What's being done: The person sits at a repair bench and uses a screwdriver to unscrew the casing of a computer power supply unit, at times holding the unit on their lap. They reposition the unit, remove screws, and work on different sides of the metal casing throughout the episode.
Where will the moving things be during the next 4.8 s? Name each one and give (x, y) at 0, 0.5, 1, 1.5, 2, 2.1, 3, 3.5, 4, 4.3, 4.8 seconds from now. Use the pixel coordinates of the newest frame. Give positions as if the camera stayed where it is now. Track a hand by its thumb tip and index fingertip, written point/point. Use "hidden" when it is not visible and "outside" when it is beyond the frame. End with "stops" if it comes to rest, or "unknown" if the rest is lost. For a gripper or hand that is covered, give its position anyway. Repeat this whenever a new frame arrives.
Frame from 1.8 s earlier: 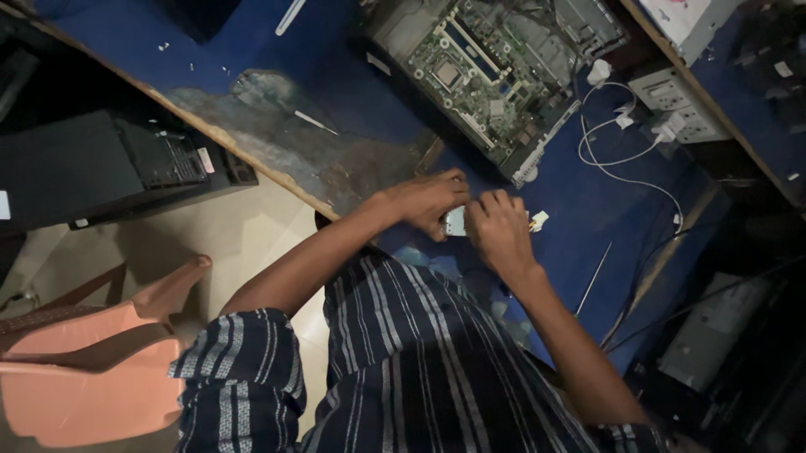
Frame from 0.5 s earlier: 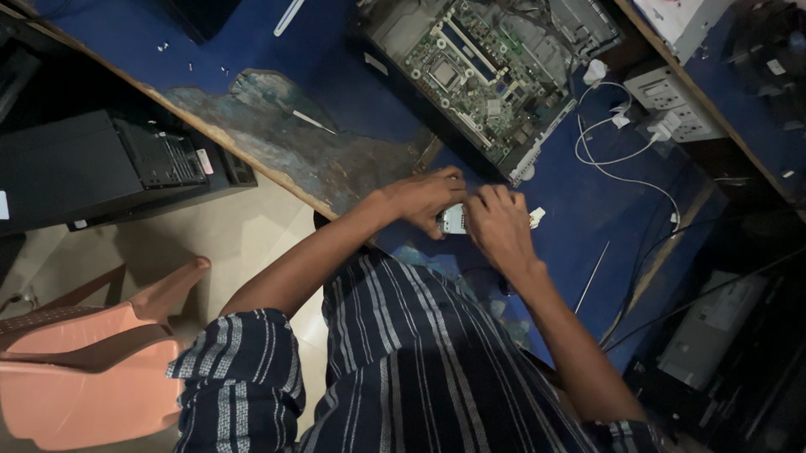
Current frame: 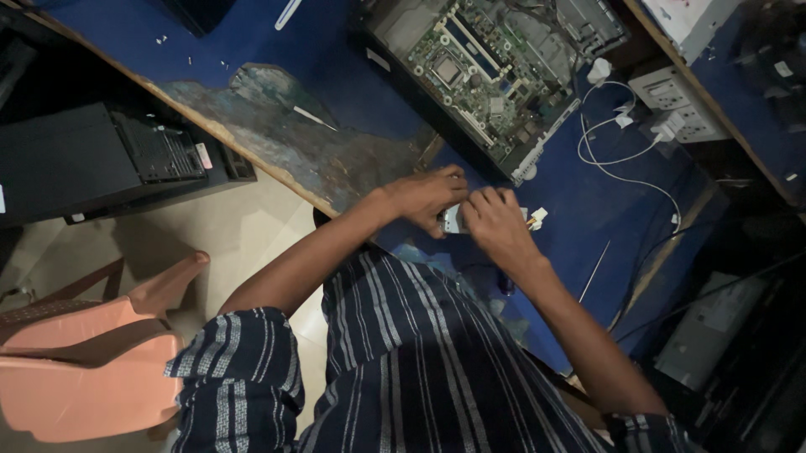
grey metal power supply unit with wires: (458, 219) (459, 219) (465, 222) (466, 231) (464, 233) stops
left hand: (439, 234)/(458, 203) (437, 236)/(461, 202) (442, 250)/(456, 205) (446, 263)/(455, 223) stops
right hand: (472, 220)/(468, 209) (470, 219)/(471, 209) (475, 213)/(480, 203) (471, 234)/(473, 222) (467, 235)/(469, 225) stops

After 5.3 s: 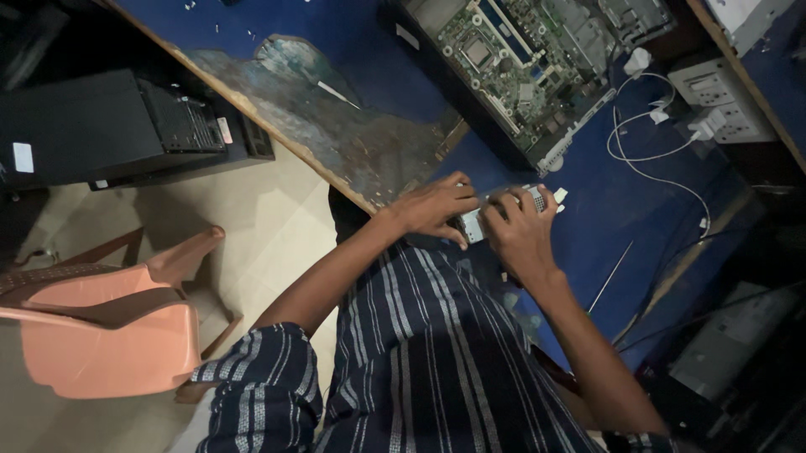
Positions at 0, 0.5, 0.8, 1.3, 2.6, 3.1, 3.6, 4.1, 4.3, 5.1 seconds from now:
grey metal power supply unit with wires: (476, 223) (475, 223) (476, 224) (499, 212) (499, 212) (499, 212) (499, 212) (484, 223) stops
small metal screw: hidden hidden hidden hidden hidden (427, 136) (504, 247) (488, 207) stops
left hand: (462, 250)/(472, 209) (464, 249)/(471, 210) (464, 249)/(470, 209) (463, 247)/(480, 188) outside (416, 140)/(418, 142) (475, 250)/(468, 228) (466, 243)/(476, 203) stops
right hand: (482, 220)/(486, 210) (480, 215)/(488, 202) (484, 220)/(487, 207) (496, 203)/(499, 195) outside (432, 141)/(434, 121) (501, 251)/(505, 241) (490, 217)/(492, 208) stops

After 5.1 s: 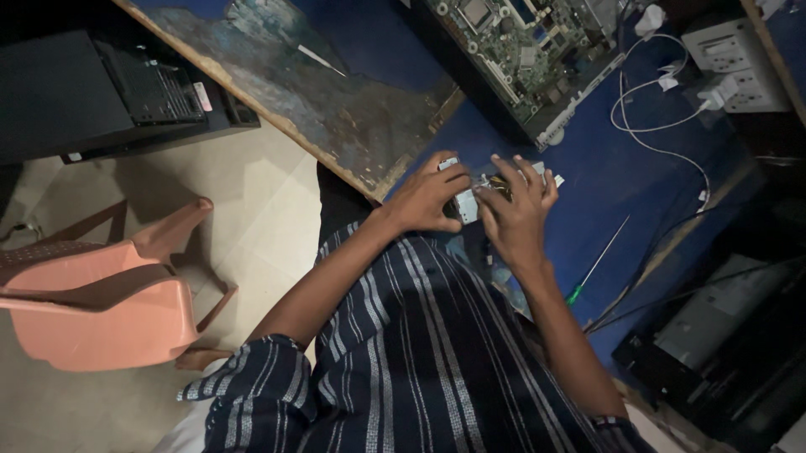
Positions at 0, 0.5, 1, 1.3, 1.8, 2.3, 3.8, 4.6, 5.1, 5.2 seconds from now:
screwdriver with red and blue handle: hidden (526, 228) (598, 247) (696, 263) (551, 238) (539, 238) (515, 228) stops
right hand: (478, 204)/(477, 192) (513, 215)/(535, 208) (610, 271)/(616, 243) (720, 298)/(753, 293) (561, 249)/(623, 245) (548, 252)/(593, 250) (522, 244)/(537, 213) (530, 250)/(547, 214) (528, 244)/(555, 210) (539, 259)/(547, 218)

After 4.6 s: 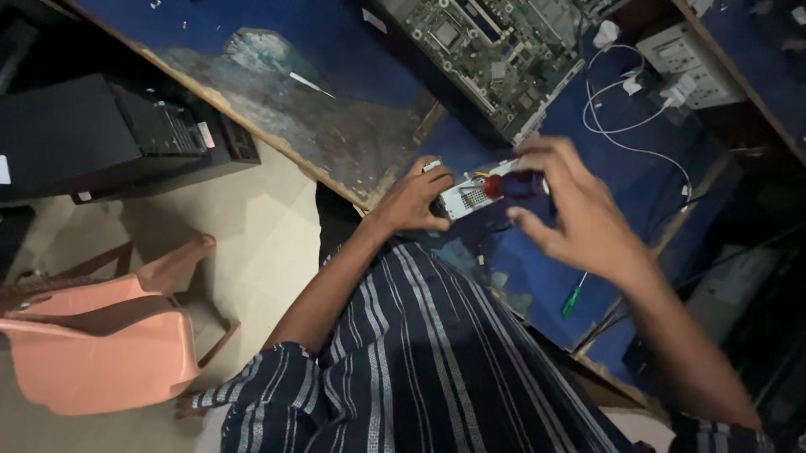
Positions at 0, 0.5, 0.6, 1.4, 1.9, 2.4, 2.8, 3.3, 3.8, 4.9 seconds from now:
grey metal power supply unit with wires: (472, 191) (476, 189) (477, 189) (482, 185) (487, 180) (482, 173) (478, 169) (472, 168) (461, 155) (467, 159)
screwdriver with red and blue handle: (495, 186) (495, 186) (495, 189) (498, 188) (507, 195) (509, 189) (513, 181) (503, 171) (529, 180) (514, 180)
left hand: (444, 224)/(453, 184) (444, 222)/(451, 183) (445, 223)/(451, 184) (461, 222)/(462, 173) (469, 194)/(474, 180) (468, 188)/(470, 180) (467, 185)/(466, 167) (464, 179)/(463, 161) (453, 167)/(456, 153) (457, 166)/(463, 157)
right hand: (512, 209)/(522, 171) (510, 207)/(531, 170) (522, 219)/(524, 176) (519, 217)/(524, 177) (544, 207)/(505, 176) (515, 215)/(523, 179) (554, 207)/(492, 174) (502, 177)/(508, 166) (553, 195)/(547, 173) (544, 202)/(524, 175)

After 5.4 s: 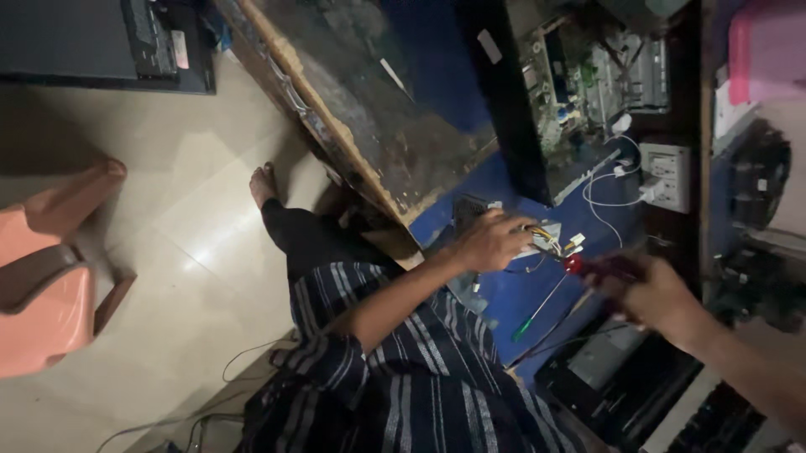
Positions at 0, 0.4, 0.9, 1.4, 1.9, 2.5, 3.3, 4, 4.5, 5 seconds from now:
grey metal power supply unit with wires: (533, 237) (533, 237) (531, 240) (529, 255) (526, 266) (459, 194) (446, 255) (492, 289) (469, 270) (509, 310)
screwdriver with red and blue handle: (574, 266) (580, 265) (577, 265) (533, 283) (503, 264) stops
left hand: (530, 251)/(538, 240) (531, 250)/(536, 237) (531, 258)/(545, 233) (492, 273)/(506, 203) (494, 278)/(539, 232) (489, 242)/(486, 226) (483, 278)/(481, 259) (462, 306)/(480, 262) (427, 273)/(453, 245) (472, 250)/(463, 247)
right hand: (596, 286)/(591, 271) (599, 279)/(594, 274) (615, 318)/(599, 267) (545, 296)/(556, 299) (541, 298)/(563, 300) (491, 302)/(500, 292) (490, 311)/(496, 294) (477, 310)/(533, 283) (471, 291)/(476, 276) (517, 336)/(522, 329)

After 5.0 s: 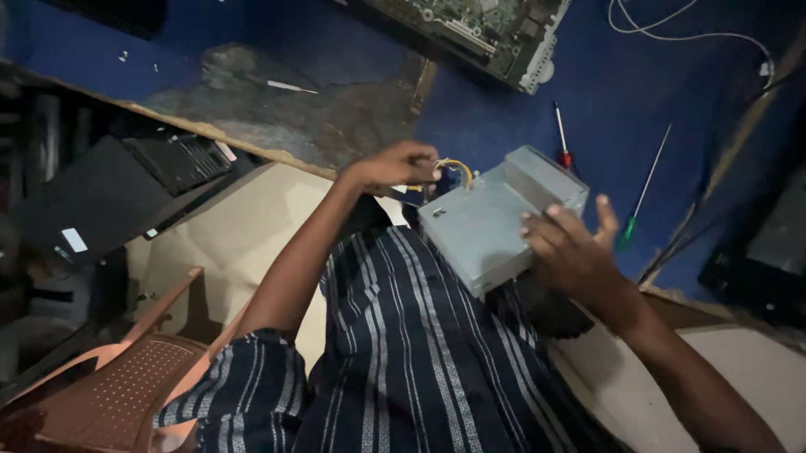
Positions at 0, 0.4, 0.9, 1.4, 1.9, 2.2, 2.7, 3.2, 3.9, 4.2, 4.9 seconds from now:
grey metal power supply unit with wires: (499, 219) (460, 205) (451, 149) (441, 145) (433, 149) stops
screwdriver with red and blue handle: (565, 159) (565, 159) (565, 159) (565, 159) (565, 159) (565, 159) (567, 158) (462, 198) (441, 194) (441, 195) (469, 182)
left hand: (444, 174)/(438, 175) (452, 140)/(440, 129) (420, 99)/(425, 83) (197, 127)/(194, 121) (154, 50)/(145, 32) (155, 43)/(152, 34) (249, 107)/(251, 100) (352, 128)/(357, 120) (341, 129)/(347, 122) (343, 127)/(350, 121) (356, 125)/(362, 105)
right hand: (534, 242)/(527, 233) (485, 229)/(476, 205) (450, 179)/(467, 126) (436, 182)/(463, 132) (422, 198)/(454, 163) (514, 175)/(554, 170) (557, 170)/(575, 170) (479, 246)/(508, 233) (446, 240)/(473, 225) (444, 243)/(469, 225) (486, 204)/(523, 199)

